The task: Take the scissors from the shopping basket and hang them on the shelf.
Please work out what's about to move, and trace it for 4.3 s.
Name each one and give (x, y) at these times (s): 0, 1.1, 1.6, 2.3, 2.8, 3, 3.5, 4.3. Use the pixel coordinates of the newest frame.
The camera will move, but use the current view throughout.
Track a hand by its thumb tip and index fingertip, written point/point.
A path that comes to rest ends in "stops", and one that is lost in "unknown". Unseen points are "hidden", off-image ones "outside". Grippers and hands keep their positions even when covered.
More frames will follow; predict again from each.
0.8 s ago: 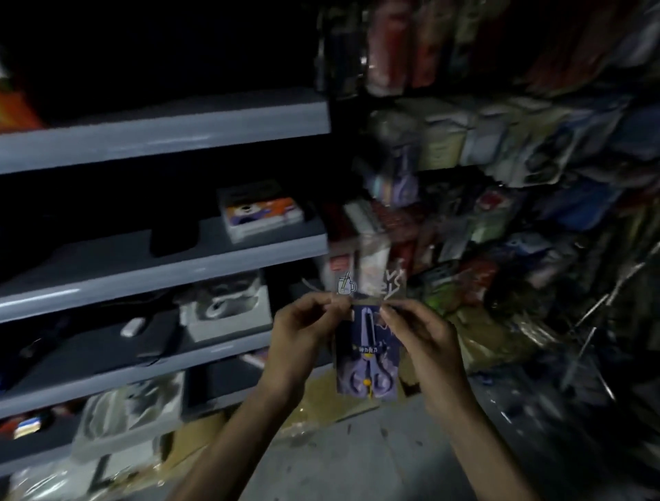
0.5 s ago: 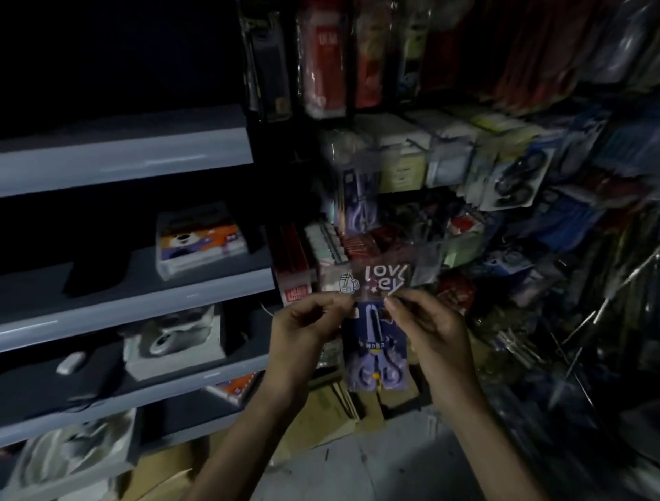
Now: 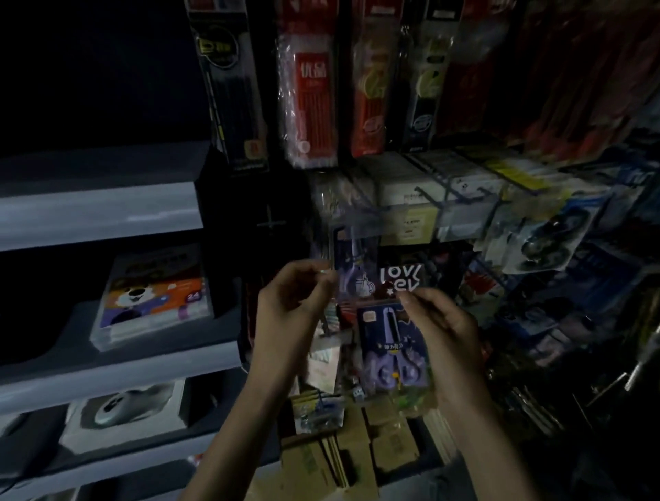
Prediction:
packaged purple scissors: (390, 333) (383, 280) (375, 269) (370, 261) (364, 266) (359, 263) (349, 251) (352, 255)
left hand: (332, 276)/(333, 271) (338, 211)/(359, 213) (339, 219)/(358, 214) (339, 228)/(355, 224) (336, 272)/(341, 267) (340, 285)/(342, 282) (330, 270)/(332, 272) (339, 274)/(331, 249)
right hand: (407, 298)/(402, 296) (393, 241)/(384, 242) (385, 225)/(377, 230) (378, 225)/(373, 227) (382, 244)/(385, 235) (372, 270)/(385, 251) (359, 259)/(376, 244) (362, 265)/(379, 243)

